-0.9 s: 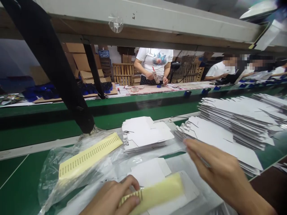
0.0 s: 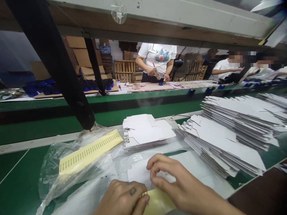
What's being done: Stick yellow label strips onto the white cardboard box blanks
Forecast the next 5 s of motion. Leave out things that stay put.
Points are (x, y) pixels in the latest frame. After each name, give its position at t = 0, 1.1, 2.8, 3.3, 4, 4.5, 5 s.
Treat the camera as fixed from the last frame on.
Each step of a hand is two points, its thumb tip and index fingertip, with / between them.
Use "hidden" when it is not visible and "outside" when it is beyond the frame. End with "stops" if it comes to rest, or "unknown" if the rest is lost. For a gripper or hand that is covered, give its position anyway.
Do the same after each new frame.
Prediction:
yellow label sheet: hidden (166, 199) hidden hidden (148, 192) (145, 200) (144, 201)
white cardboard box blank: (146, 176) (148, 181) (228, 139) stops
white cardboard box blank: (148, 130) (148, 130) (145, 128) (149, 147) (148, 166) stops
right hand: (153, 176)/(153, 184) (141, 169)/(138, 172) (158, 142)/(156, 130) (172, 158)/(160, 152) (148, 190)/(140, 190) (152, 189)/(145, 192) (152, 193)/(144, 195)

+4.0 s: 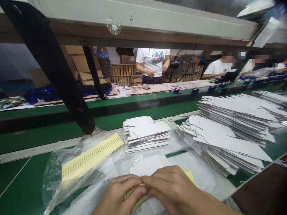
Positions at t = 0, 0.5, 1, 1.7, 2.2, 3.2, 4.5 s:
yellow label sheet: (150, 192) (147, 200) (147, 202) (147, 202) (168, 196) (166, 198) hidden
white cardboard box blank: (150, 167) (150, 167) (150, 167) (150, 167) (150, 179) (149, 181) (201, 138)
left hand: (141, 186)/(147, 194) (141, 185)/(142, 196) (142, 185)/(142, 198) (142, 185)/(144, 197) (145, 196)/(148, 194) (145, 193)/(147, 194) unknown
right hand: (150, 190)/(142, 191) (153, 189)/(146, 193) (153, 193)/(146, 195) (153, 190)/(146, 196) (142, 166)/(142, 171) (140, 168)/(138, 172) (189, 127)/(191, 118)

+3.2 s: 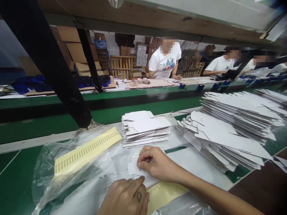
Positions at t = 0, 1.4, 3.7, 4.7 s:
yellow label sheet: (165, 195) hidden (156, 207) (164, 193)
white cardboard box blank: (148, 178) (207, 135) (236, 136) (236, 136)
right hand: (139, 164)/(137, 168) (193, 123)/(195, 114) (162, 196)/(155, 188) (153, 161)/(152, 168)

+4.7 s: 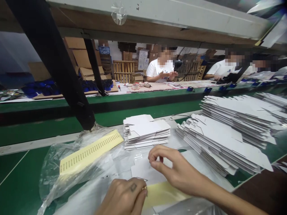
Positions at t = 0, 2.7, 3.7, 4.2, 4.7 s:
yellow label sheet: (164, 194) hidden (154, 197) (149, 198) (145, 199)
white cardboard box blank: (147, 126) (144, 122) (151, 165) stops
right hand: (152, 162)/(152, 169) (156, 128)/(149, 129) (152, 187)/(147, 189) (156, 176)/(155, 182) (150, 191)/(145, 193)

